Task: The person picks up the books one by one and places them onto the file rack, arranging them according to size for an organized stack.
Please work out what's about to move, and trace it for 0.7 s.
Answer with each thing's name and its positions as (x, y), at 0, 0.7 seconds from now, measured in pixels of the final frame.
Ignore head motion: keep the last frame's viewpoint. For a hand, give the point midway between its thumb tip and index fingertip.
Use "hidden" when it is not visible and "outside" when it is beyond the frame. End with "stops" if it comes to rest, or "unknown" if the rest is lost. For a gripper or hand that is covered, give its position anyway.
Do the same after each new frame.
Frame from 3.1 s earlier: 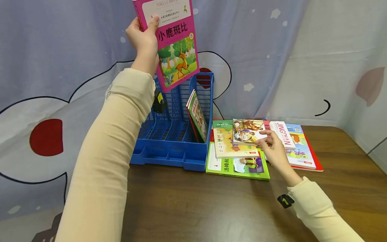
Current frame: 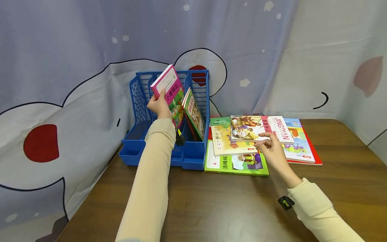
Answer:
pink deer storybook: (171, 96) (168, 85)
left hand: (162, 89) (158, 79)

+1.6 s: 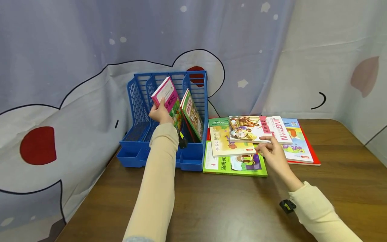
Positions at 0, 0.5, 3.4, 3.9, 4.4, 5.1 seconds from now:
pink deer storybook: (169, 103) (171, 110) stops
white JINGDIAN Greek myths book: (258, 129) (258, 129) (259, 131) (260, 130) (261, 118) (257, 116)
left hand: (162, 98) (166, 106) (228, 138) (231, 137) (232, 119) (231, 106)
right hand: (256, 140) (257, 140) (281, 133) unknown

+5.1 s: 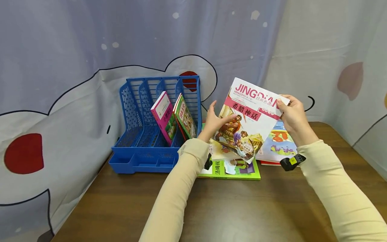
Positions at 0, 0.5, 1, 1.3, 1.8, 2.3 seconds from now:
white JINGDIAN Greek myths book: (249, 120) (241, 122) (235, 111) (228, 102) (224, 103) (222, 108)
left hand: (224, 109) (223, 121) (217, 114) (210, 109) (208, 109) (203, 100)
right hand: (273, 98) (261, 95) (259, 93) (244, 107) (240, 114) (239, 118)

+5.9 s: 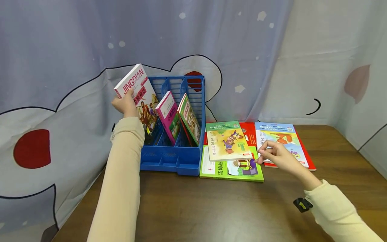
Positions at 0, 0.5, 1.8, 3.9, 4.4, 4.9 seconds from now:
white JINGDIAN Greek myths book: (140, 102) (146, 111) (151, 114) stops
left hand: (131, 90) (139, 104) (146, 106) (215, 148) (215, 147) (215, 143)
right hand: (255, 152) (251, 153) (250, 153) (242, 143) (241, 143) (237, 139)

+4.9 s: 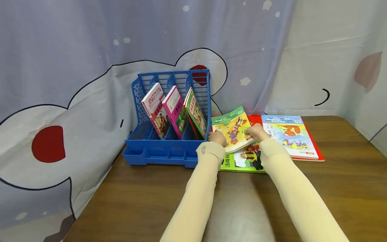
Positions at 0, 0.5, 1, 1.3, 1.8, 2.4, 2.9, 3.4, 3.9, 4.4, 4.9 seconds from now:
yellow and green fable book: (234, 129) (239, 123) (250, 113) (253, 114) (252, 117) (246, 106) (232, 97) (228, 96) (229, 100) (229, 106) (228, 114)
left hand: (221, 137) (236, 120) (235, 100) (236, 100) (236, 117) (231, 118) (221, 112) (217, 113) (217, 117) (214, 118) (203, 99)
right hand: (243, 133) (249, 118) (257, 101) (257, 101) (256, 102) (259, 83) (258, 95) (246, 108) (245, 115) (243, 119) (243, 125)

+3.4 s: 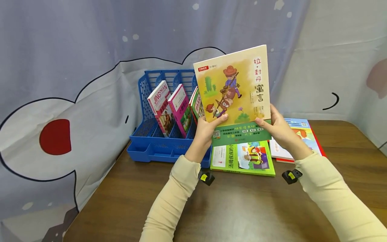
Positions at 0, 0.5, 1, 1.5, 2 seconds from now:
yellow and green fable book: (235, 96) (236, 101) (235, 107) (234, 115) (232, 113)
left hand: (223, 113) (223, 117) (219, 118) (209, 98) (207, 95)
right hand: (252, 110) (251, 116) (249, 120) (249, 126) (247, 125)

